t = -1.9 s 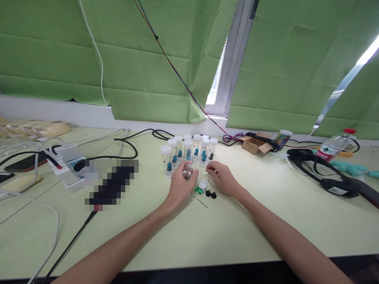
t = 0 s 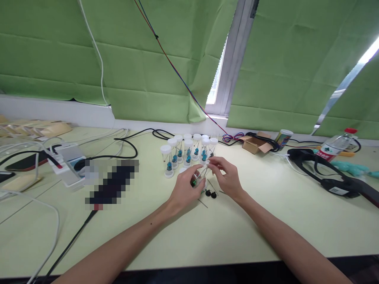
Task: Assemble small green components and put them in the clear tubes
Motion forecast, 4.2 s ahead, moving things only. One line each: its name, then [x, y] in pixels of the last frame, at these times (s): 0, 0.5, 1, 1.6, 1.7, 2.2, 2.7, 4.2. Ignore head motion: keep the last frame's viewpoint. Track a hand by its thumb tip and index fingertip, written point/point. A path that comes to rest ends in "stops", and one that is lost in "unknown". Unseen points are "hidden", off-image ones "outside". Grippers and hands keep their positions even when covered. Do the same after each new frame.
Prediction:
clear tube with green component: [198, 176] [199, 176] [199, 177] [186, 169] [185, 169] [191, 169] [193, 171] [197, 174]
white tube cap: [203, 185] [203, 185] [203, 185] [203, 185] [203, 185] [202, 183] [203, 180] [209, 164]
left hand: [204, 179]/[204, 167] [204, 179]/[205, 168] [205, 179]/[206, 168] [195, 166]/[188, 159] [194, 165]/[188, 160] [198, 168]/[194, 159] [200, 171]/[196, 161] [203, 176]/[202, 165]
right hand: [211, 165]/[208, 162] [209, 164]/[210, 161] [210, 164]/[208, 162] [204, 172]/[202, 172] [201, 180]/[199, 177] [203, 188]/[195, 184] [202, 183]/[198, 181] [208, 165]/[204, 158]

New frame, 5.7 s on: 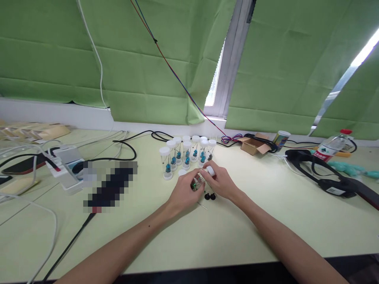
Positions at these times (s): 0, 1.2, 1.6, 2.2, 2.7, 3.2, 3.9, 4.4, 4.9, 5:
clear tube with green component: [200, 180] [200, 180] [200, 180] [200, 180] [200, 180] [200, 180] [200, 179] [200, 180] [205, 174] [206, 173]
white tube cap: [210, 170] [211, 172] [212, 172] [210, 172] [209, 171] [207, 169] [207, 169] [210, 171] [220, 164] [222, 163]
left hand: [203, 182]/[207, 177] [204, 184]/[206, 178] [205, 184]/[207, 178] [204, 184]/[206, 179] [203, 183]/[204, 178] [204, 184]/[204, 177] [203, 184]/[204, 177] [204, 182]/[204, 174] [206, 180]/[202, 171] [206, 179]/[202, 170]
right hand: [202, 171]/[203, 172] [204, 169]/[207, 175] [205, 169]/[208, 176] [204, 169]/[205, 175] [204, 170]/[204, 174] [205, 170]/[206, 176] [205, 169]/[204, 175] [200, 172]/[203, 172] [212, 160]/[213, 165] [214, 158]/[215, 164]

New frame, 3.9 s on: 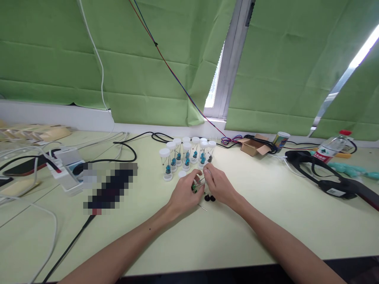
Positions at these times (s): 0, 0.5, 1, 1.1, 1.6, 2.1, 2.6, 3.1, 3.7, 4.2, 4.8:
clear tube with green component: [200, 181] [200, 181] [205, 175] [206, 175] [207, 178] [208, 179] [207, 180] [208, 181] [205, 177] stops
white tube cap: [207, 170] [210, 172] [220, 165] [222, 164] [222, 164] [222, 166] [221, 166] [222, 166] [220, 163] stops
right hand: [205, 170]/[204, 176] [200, 173]/[203, 173] [212, 161]/[213, 167] [214, 159]/[215, 166] [209, 164]/[212, 163] [210, 165]/[215, 169] [210, 166]/[215, 170] [212, 164]/[215, 170] [209, 166]/[211, 159] [210, 164]/[211, 162] [211, 163]/[212, 161]

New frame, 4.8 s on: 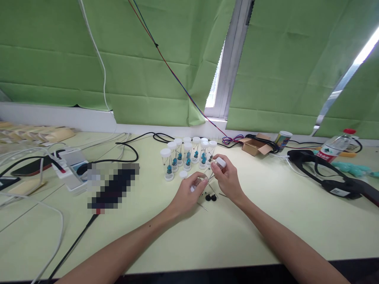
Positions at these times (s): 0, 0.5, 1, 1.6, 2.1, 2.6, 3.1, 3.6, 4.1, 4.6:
clear tube with green component: [207, 177] [207, 177] [208, 177] [205, 171] [213, 167] [212, 167] [212, 164] [210, 161] stops
white tube cap: [221, 163] [221, 163] [221, 164] [215, 159] [219, 157] [218, 156] [216, 153] [211, 151] stops
left hand: [207, 179]/[208, 183] [207, 180]/[208, 184] [209, 181]/[208, 184] [206, 177]/[205, 176] [199, 178]/[196, 168] [199, 182]/[199, 176] [198, 182]/[198, 176] [197, 180]/[199, 175] [192, 174]/[193, 173] [193, 175]/[194, 176]
right hand: [212, 163]/[212, 161] [212, 163]/[213, 163] [211, 163]/[213, 163] [203, 170]/[206, 165] [208, 166]/[213, 165] [209, 165]/[213, 164] [209, 165]/[211, 162] [206, 171]/[209, 167] [208, 171]/[210, 165] [211, 168]/[214, 161]

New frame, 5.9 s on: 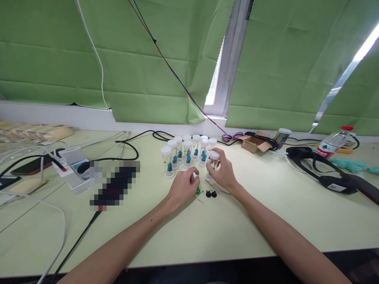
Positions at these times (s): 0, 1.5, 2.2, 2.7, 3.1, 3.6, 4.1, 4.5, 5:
clear tube with green component: [212, 167] [223, 176] [217, 169] [213, 164] [215, 160] [211, 158] stops
white tube cap: [214, 155] [221, 155] [221, 152] [215, 151] [216, 150] [212, 148] stops
left hand: [197, 177]/[200, 179] [199, 179]/[200, 180] [198, 179]/[200, 180] [196, 176]/[198, 178] [191, 174]/[193, 175] [192, 173]/[192, 174] [195, 182]/[194, 187] stops
right hand: [209, 164]/[211, 152] [224, 149]/[215, 156] [216, 156]/[217, 149] [208, 163]/[212, 162] [208, 167]/[214, 167] [210, 170]/[213, 163] [208, 182]/[211, 182] stops

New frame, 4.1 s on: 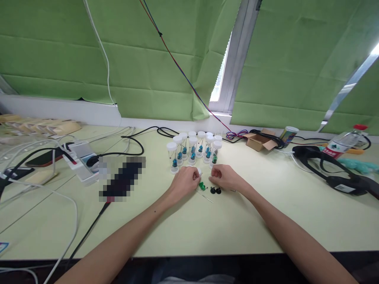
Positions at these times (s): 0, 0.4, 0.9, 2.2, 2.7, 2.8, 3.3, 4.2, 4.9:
thin metal rod: [212, 181] [212, 180] [211, 180] [208, 172] [207, 178] stops
left hand: [199, 178]/[198, 182] [196, 179]/[197, 184] [197, 177]/[197, 183] [198, 171]/[200, 169] [196, 174]/[196, 170] [196, 174]/[196, 170] [197, 175]/[197, 175] [201, 169]/[203, 176] [205, 167]/[201, 175]
right hand: [212, 178]/[215, 179] [212, 178]/[216, 180] [212, 177]/[216, 180] [208, 166]/[212, 172] [206, 171]/[212, 178] [206, 171]/[212, 178] [206, 174]/[212, 179] stops

